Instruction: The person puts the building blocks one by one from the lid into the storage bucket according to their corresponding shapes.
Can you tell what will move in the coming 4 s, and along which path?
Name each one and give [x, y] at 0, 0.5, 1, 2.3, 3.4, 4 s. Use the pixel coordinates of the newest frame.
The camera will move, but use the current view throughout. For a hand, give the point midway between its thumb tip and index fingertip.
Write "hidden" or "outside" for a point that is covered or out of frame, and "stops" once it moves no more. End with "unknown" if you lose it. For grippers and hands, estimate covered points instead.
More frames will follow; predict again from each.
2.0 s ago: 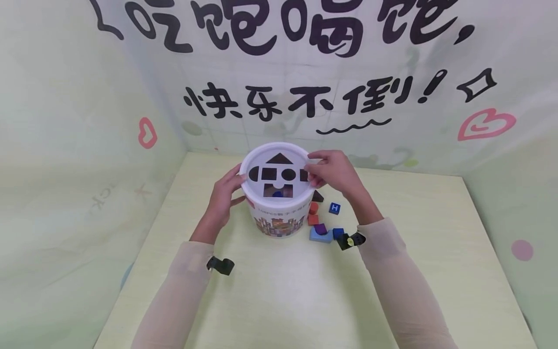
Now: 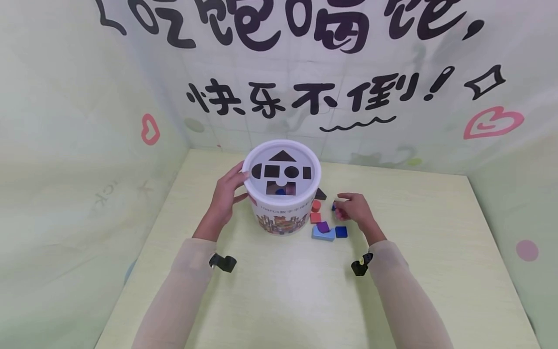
blue cube with white letter H: [336, 207] [338, 206] [338, 206] [342, 172] [310, 153] [288, 160]
right hand: [328, 199] [329, 204] [328, 206] [331, 172] [298, 155] [277, 160]

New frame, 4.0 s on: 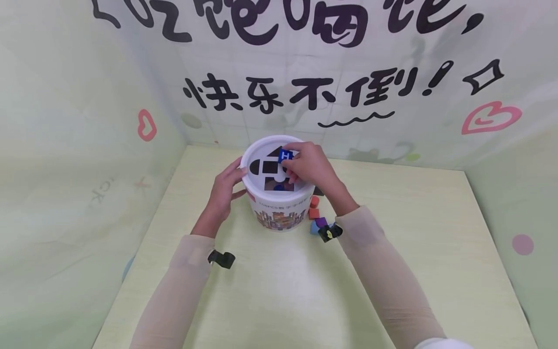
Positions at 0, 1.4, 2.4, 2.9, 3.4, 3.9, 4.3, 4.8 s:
right hand: [275, 157] [263, 163] [298, 153] [313, 158] [325, 173] [329, 190] [332, 204] [332, 220]

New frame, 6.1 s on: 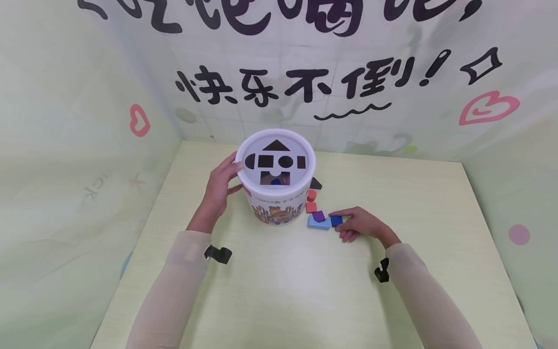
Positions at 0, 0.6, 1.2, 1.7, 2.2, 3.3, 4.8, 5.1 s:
plain dark blue cube: [337, 221] [340, 204] [337, 191] [334, 176] [317, 169] [288, 157] [266, 157] hidden
right hand: [325, 221] [328, 206] [325, 192] [321, 178] [305, 172] [275, 161] [252, 160] [252, 160]

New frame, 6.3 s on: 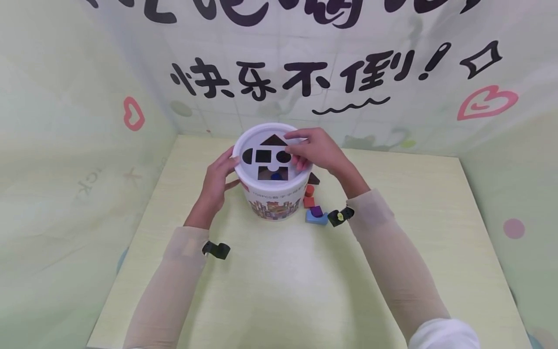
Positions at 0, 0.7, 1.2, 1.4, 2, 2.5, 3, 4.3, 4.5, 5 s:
orange-red cube: [309, 202] [309, 202] [309, 202] [309, 202] [309, 202] [309, 202] [309, 202] [309, 200] [309, 198] [315, 192]
right hand: [277, 145] [299, 147] [309, 155] [311, 162] [308, 188] [304, 198] [300, 201] [298, 203] [299, 201] [305, 195]

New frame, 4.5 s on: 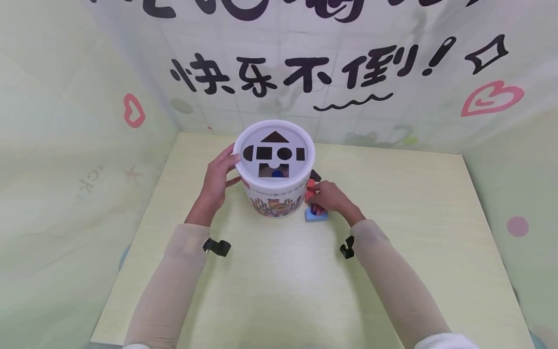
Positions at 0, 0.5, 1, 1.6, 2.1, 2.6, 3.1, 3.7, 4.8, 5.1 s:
orange-red cube: [310, 196] [316, 189] [323, 184] [328, 172] [328, 162] [322, 151] [310, 149] [293, 147] [264, 151] [264, 151]
right hand: [300, 199] [306, 193] [311, 187] [315, 174] [316, 164] [310, 154] [297, 153] [281, 152] [254, 154] [253, 154]

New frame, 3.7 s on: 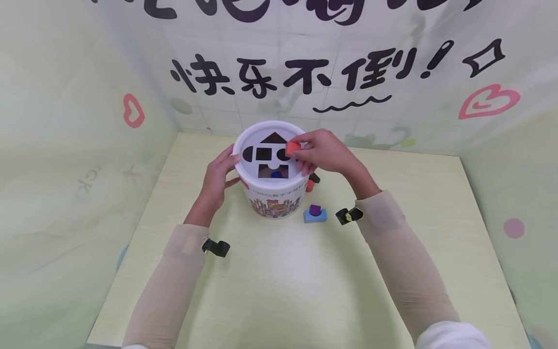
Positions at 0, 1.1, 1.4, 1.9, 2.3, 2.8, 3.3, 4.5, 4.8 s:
orange-red cube: [293, 148] [264, 152] [264, 152] hidden hidden hidden hidden hidden hidden
right hand: [281, 153] [254, 155] [253, 155] [258, 150] [280, 148] [312, 166] [311, 182] [312, 194] [312, 196]

